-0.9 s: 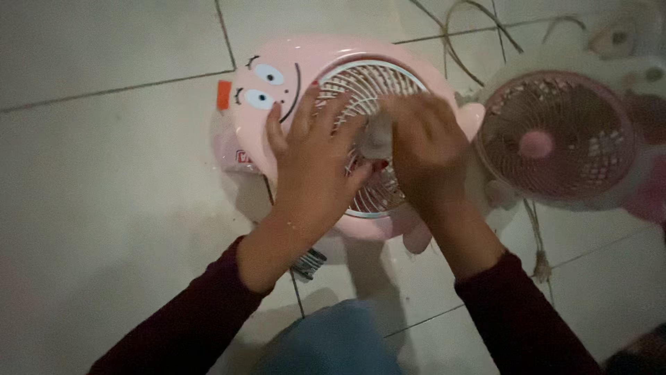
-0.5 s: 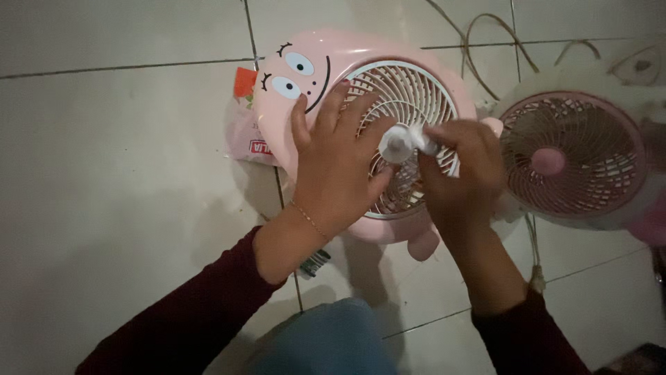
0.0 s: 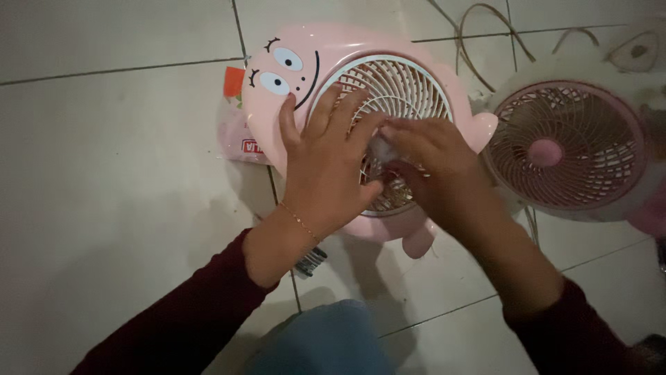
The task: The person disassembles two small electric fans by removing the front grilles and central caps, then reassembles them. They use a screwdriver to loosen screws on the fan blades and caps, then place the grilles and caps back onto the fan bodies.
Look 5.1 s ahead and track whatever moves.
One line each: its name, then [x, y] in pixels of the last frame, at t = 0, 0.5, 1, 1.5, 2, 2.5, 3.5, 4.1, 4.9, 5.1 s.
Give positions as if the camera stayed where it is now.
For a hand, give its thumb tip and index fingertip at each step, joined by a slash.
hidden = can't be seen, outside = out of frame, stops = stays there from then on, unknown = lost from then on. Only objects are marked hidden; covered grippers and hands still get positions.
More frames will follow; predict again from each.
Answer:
pink cartoon-face fan: [362, 127] [362, 127] [361, 127] [365, 126] [365, 125] [362, 126] [364, 123] [362, 125] [366, 41] [358, 5]
white round fan cap: [385, 144] [388, 137] [386, 142] [389, 137] [390, 134] [387, 135] [383, 133] [379, 130] [370, 103] [351, 85]
pink and red plastic pouch: [238, 123] [238, 123] [238, 123] [238, 123] [238, 123] [238, 123] [238, 123] [238, 123] outside outside
left hand: [380, 184]/[383, 116] [375, 186]/[376, 108] [379, 182]/[378, 106] [385, 186]/[379, 108] [380, 185]/[376, 107] [379, 185]/[374, 106] [366, 182]/[365, 105] [380, 176]/[360, 99] [303, 92]/[274, 13] [286, 65]/outside
right hand: [392, 169]/[388, 132] [393, 163]/[397, 125] [397, 162]/[384, 131] [403, 169]/[416, 133] [421, 165]/[398, 129] [411, 164]/[389, 127] [393, 165]/[401, 132] [390, 152]/[405, 125] [444, 109]/[463, 80] [427, 99]/[457, 72]

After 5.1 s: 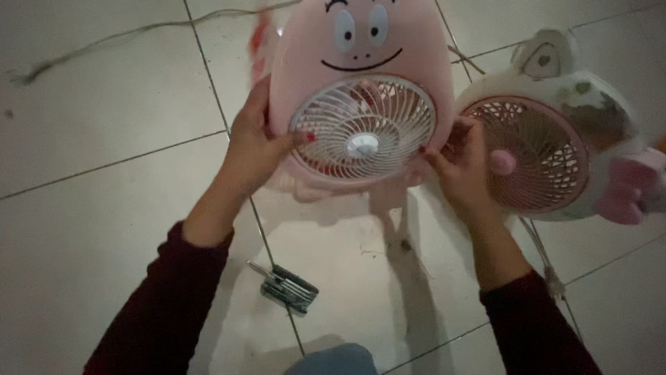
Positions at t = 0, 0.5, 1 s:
pink cartoon-face fan: [360, 89] [356, 78] [357, 70]
white round fan cap: [362, 146] [348, 127] [355, 119]
left hand: [311, 140]/[288, 79] [303, 111]/[270, 34] [301, 111]/[259, 44]
right hand: [424, 147]/[445, 124] [404, 144]/[429, 128] [435, 144]/[457, 125]

